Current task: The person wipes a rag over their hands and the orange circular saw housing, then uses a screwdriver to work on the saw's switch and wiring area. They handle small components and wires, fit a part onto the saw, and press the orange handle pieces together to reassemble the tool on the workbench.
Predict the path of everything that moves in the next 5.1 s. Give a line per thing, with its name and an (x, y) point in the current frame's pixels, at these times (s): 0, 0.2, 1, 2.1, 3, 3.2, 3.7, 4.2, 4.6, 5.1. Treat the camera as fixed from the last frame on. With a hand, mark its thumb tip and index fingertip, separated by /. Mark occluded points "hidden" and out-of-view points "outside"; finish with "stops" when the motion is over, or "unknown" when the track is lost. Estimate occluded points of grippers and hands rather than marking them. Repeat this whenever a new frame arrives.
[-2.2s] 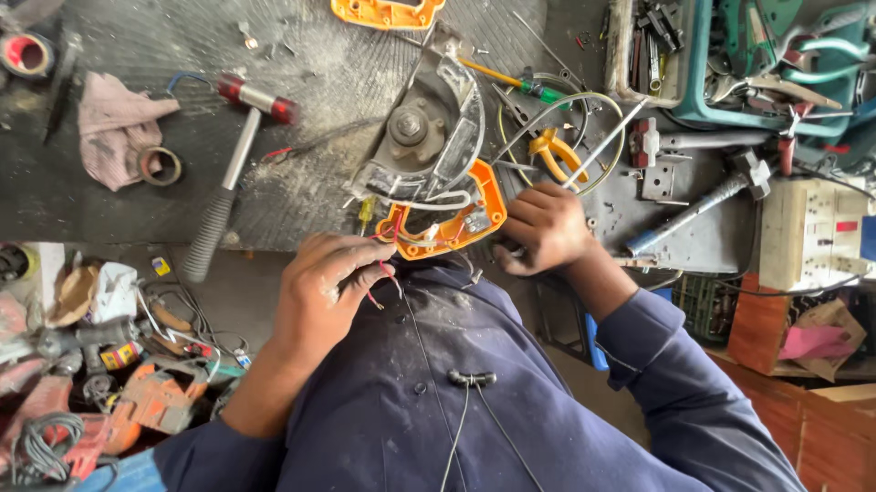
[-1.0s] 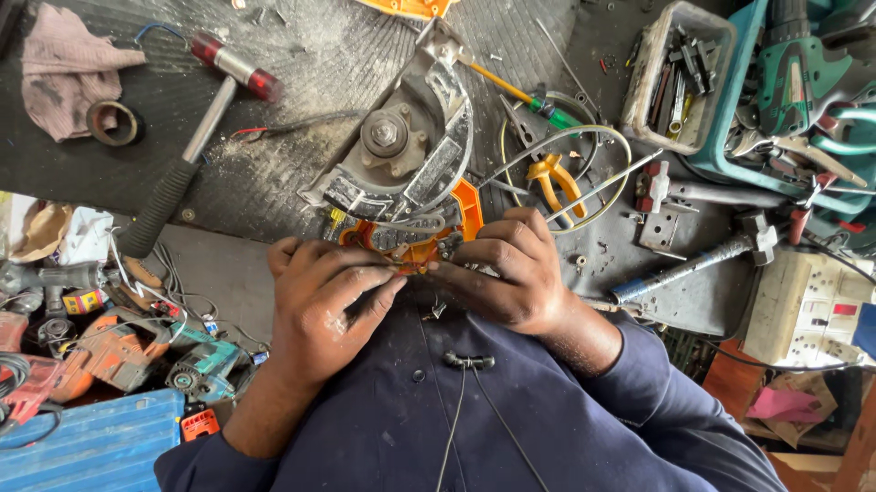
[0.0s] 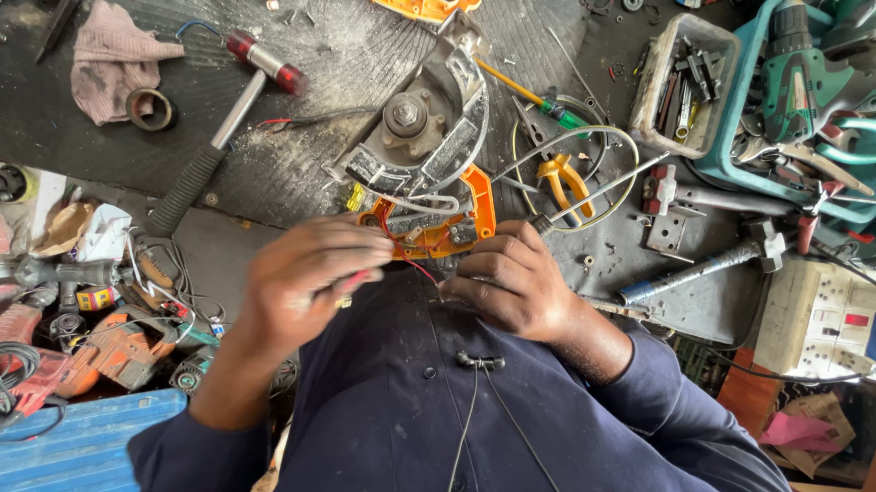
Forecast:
grey power cord with black sleeve: (564, 212) (562, 222) (580, 195) stops
left hand: (382, 274)/(384, 253) (416, 268)/(434, 242) (433, 245)/(433, 227) (432, 243)/(436, 229) (453, 239)/(456, 224) (451, 241)/(458, 226) (455, 236)/(457, 223) (451, 238)/(457, 230) (463, 243)/(468, 213) (475, 239)/(475, 179)
right hand: (447, 297)/(446, 279) (456, 311)/(450, 295) (475, 230)/(471, 201) (475, 224)/(464, 217) (479, 225)/(469, 214) (480, 225)/(470, 216) (474, 224)/(499, 159) (471, 224)/(469, 184) (471, 228)/(472, 185) (473, 229)/(477, 180)

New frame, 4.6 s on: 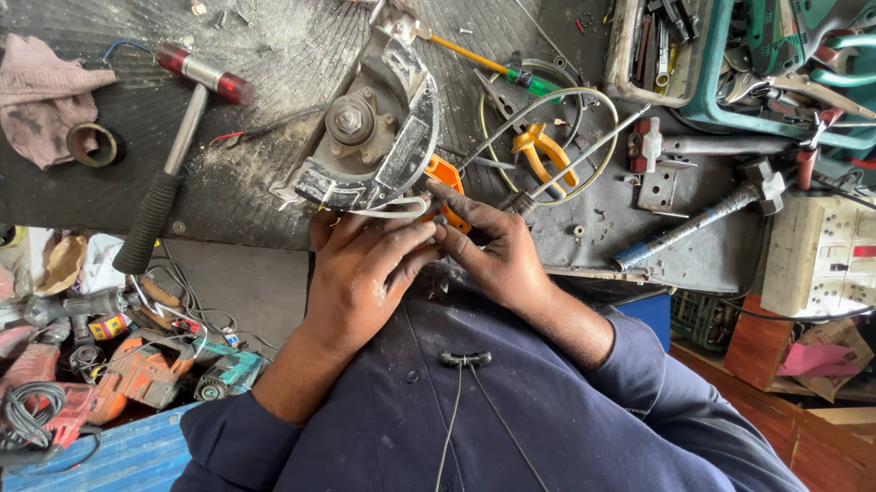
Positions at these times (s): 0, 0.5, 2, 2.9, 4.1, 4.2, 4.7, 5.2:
circular saw with orange handle: (370, 148) (369, 144) (369, 150) (336, 160) (379, 149) stops
left hand: (430, 252)/(428, 223) (443, 245)/(430, 185) (405, 271)/(412, 247) (372, 285)/(373, 266) (427, 258)/(431, 251) (428, 260)/(435, 251) (430, 258)/(427, 217) (434, 258)/(411, 243)
right hand: (438, 232)/(434, 185) (440, 234)/(437, 179) (460, 243)/(440, 207) (418, 279)/(393, 232) (455, 238)/(442, 202) (455, 240)/(444, 201) (451, 238)/(440, 203) (546, 132)/(549, 123)

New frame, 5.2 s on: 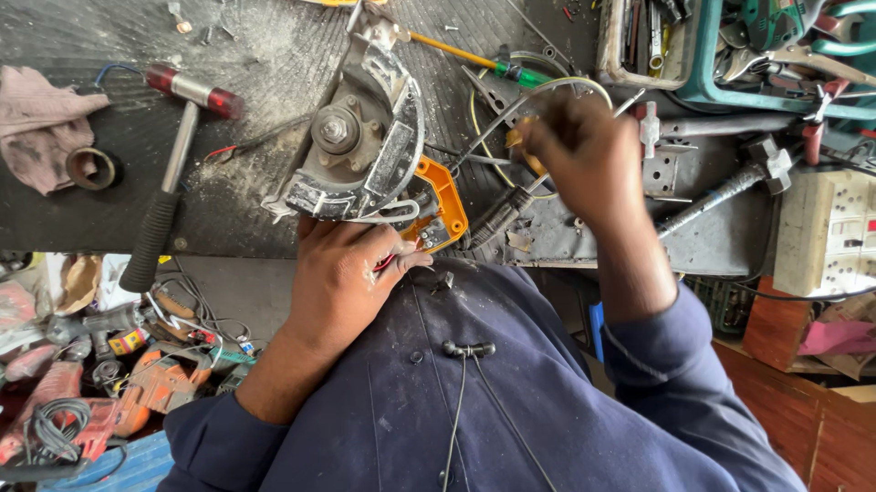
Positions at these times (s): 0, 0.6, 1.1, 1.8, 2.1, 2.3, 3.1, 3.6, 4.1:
green-handled screwdriver with yellow shaft: (490, 64) outside (564, 242) (550, 230) (545, 233) (537, 248) (516, 290) (517, 296) (489, 328)
left hand: (426, 261)/(401, 248) (414, 264)/(387, 252) (404, 261)/(386, 243) (414, 263)/(390, 243) stops
right hand: (532, 126)/(536, 117) (606, 48)/(632, 2) (649, 240)/(552, 178) (605, 258)/(648, 197) (662, 222)/(584, 215) (609, 306)/(631, 219) (499, 358)/(553, 361) (511, 386)/(601, 417) (547, 477)/(527, 473)

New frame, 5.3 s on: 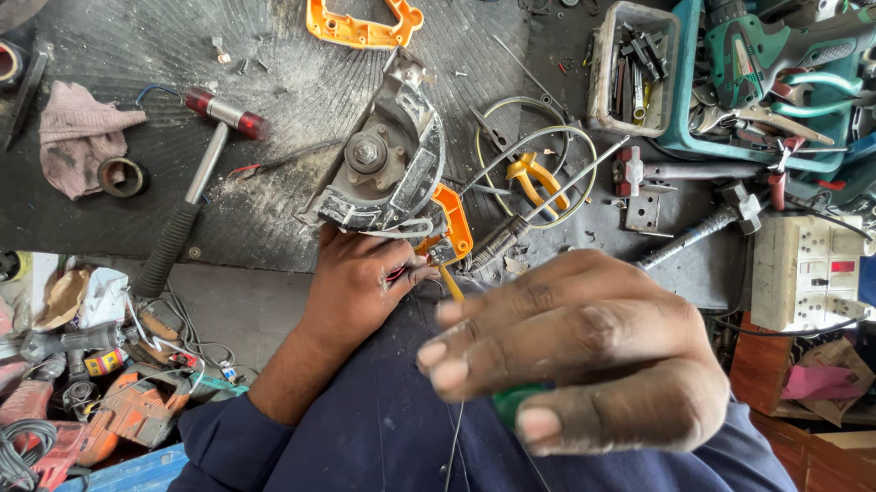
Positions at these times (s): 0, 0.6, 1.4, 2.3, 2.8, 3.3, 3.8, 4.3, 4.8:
green-handled screwdriver with yellow shaft: (486, 353) (482, 353) (484, 360) (481, 339) (463, 366) (435, 288) (301, 256) (148, 219) (277, 150)
circular saw with orange handle: (387, 175) (388, 175) (389, 176) (390, 178) (448, 194) (388, 175) (388, 180) (398, 173) (400, 169)
left hand: (432, 279)/(411, 265) (431, 279)/(412, 263) (431, 278)/(411, 265) (430, 287)/(411, 268) (616, 423)/(606, 359) (594, 434)/(567, 416) (463, 397)/(428, 391) (203, 236)/(189, 203) (215, 194)/(203, 160)
right hand: (527, 467)/(529, 421) (512, 488)/(515, 444) (500, 491)/(527, 429) (488, 427)/(498, 409) (518, 368)/(535, 329) (457, 246)/(441, 238) (458, 248)/(443, 240) (474, 235)/(474, 202) (430, 274)/(438, 267)

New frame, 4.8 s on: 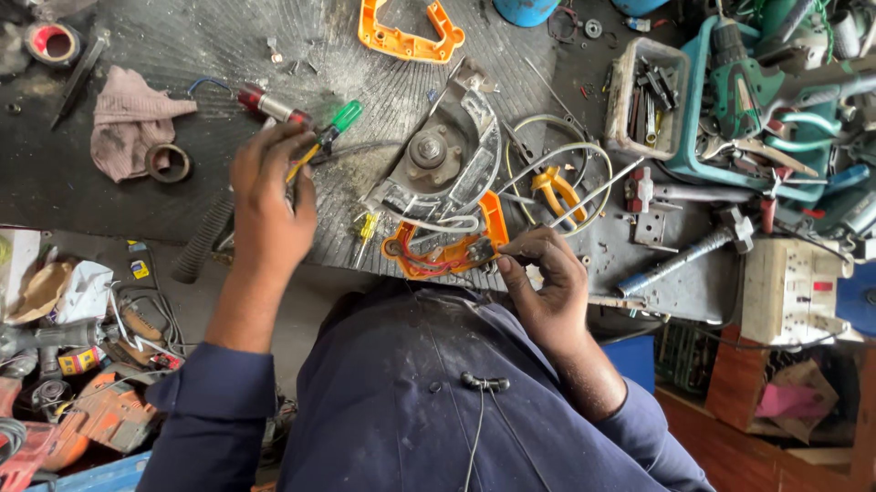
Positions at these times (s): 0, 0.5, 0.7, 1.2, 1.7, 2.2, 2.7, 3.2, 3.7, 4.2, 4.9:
grey power cord with black sleeve: (557, 223) (557, 223) (557, 223) (557, 223) (557, 223) (580, 209) (582, 207) (579, 207) (579, 207) (580, 206) (571, 219)
left hand: (306, 176)/(306, 143) (369, 301)/(372, 283) (393, 297)/(398, 274) (475, 325)/(493, 296) (486, 315)/(496, 289) (479, 295)/(474, 278) (480, 304)/(481, 287) (477, 285)/(473, 268) (474, 283)/(471, 267) (478, 284)/(472, 259) (468, 291)/(461, 279)
right hand: (499, 259)/(507, 253) (483, 300)/(490, 288) (492, 310)/(490, 295) (503, 332)/(500, 320) (555, 306)/(558, 301) (519, 279)/(550, 277) (489, 277)/(494, 264) (493, 268)/(497, 262) (498, 269)/(491, 265) (496, 275)/(484, 264) (490, 285)/(488, 265)

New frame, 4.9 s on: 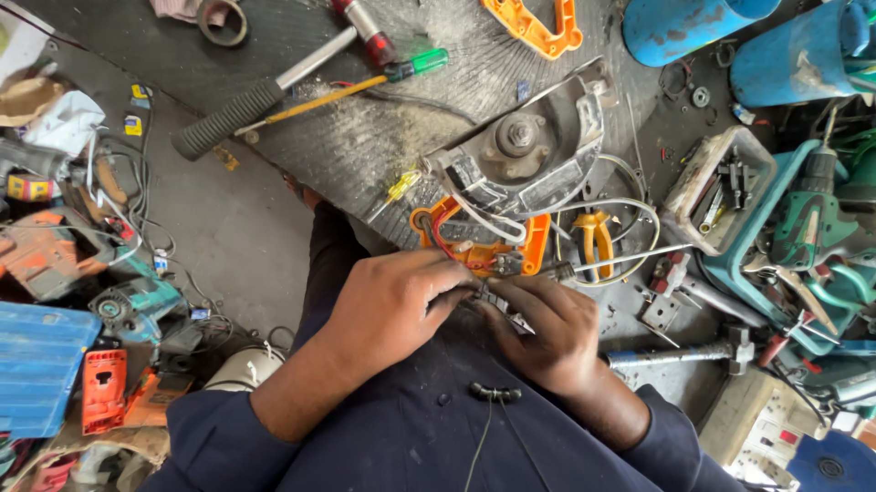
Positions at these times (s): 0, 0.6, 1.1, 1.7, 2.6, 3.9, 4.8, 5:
left hand: (464, 300)/(463, 284) (450, 307)/(461, 293) (467, 315)/(475, 294) (464, 330)/(473, 316) (467, 333)/(478, 321) (470, 329)/(481, 319) (467, 320)/(482, 309) (467, 320)/(482, 307)
right hand: (488, 303)/(498, 282) (482, 301)/(483, 297) (494, 308)/(514, 302) (486, 320)/(492, 317) (489, 324)/(492, 324) (486, 331)/(496, 321) (495, 310)/(481, 326) (499, 326)/(481, 325)

